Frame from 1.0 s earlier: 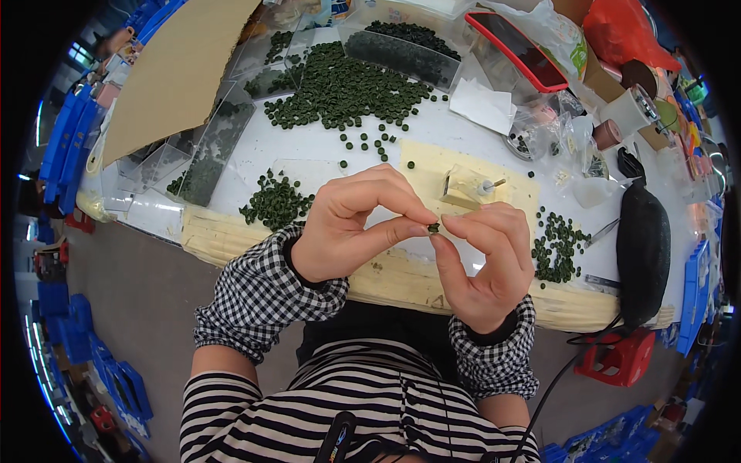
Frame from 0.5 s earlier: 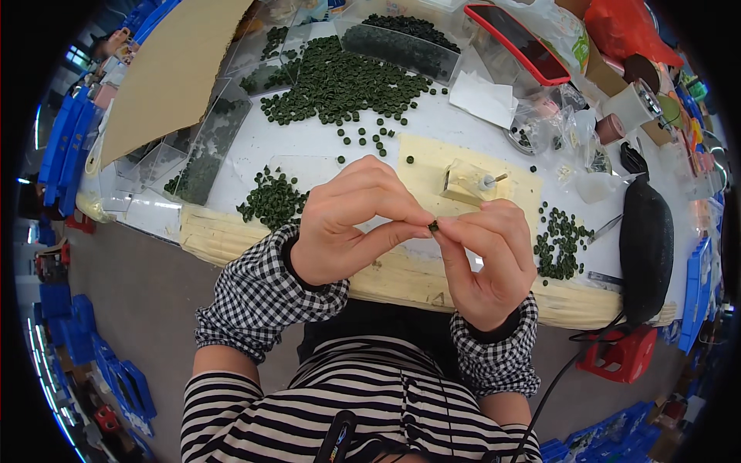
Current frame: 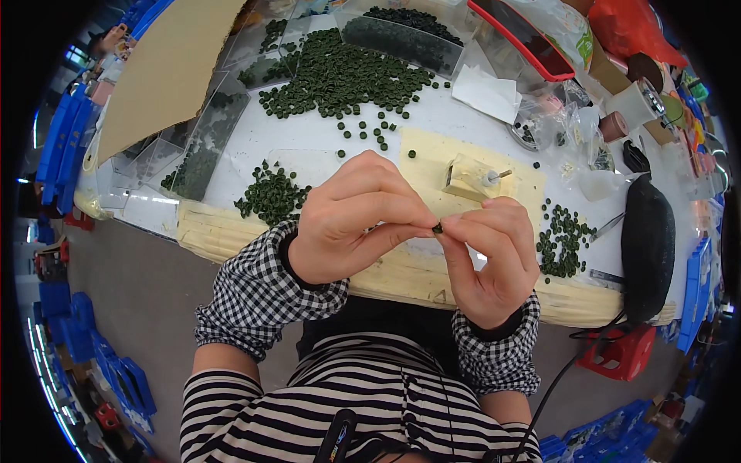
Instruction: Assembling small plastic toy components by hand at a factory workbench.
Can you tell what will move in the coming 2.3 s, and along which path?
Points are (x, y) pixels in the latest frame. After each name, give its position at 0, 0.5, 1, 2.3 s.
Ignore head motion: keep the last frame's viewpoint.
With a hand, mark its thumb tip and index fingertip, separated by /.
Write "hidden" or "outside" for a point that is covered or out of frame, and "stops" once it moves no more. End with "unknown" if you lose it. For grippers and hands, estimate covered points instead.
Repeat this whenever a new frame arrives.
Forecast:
small dark green plastic toy wheel with metal pin: (438, 228) (437, 233) (437, 233) (431, 205)
left hand: (420, 232)/(425, 219) (420, 233)/(427, 224) (421, 235)/(425, 223) (416, 194)/(429, 205)
right hand: (438, 232)/(449, 222) (437, 234)/(444, 227) (437, 236)/(445, 229) (438, 229)/(442, 204)

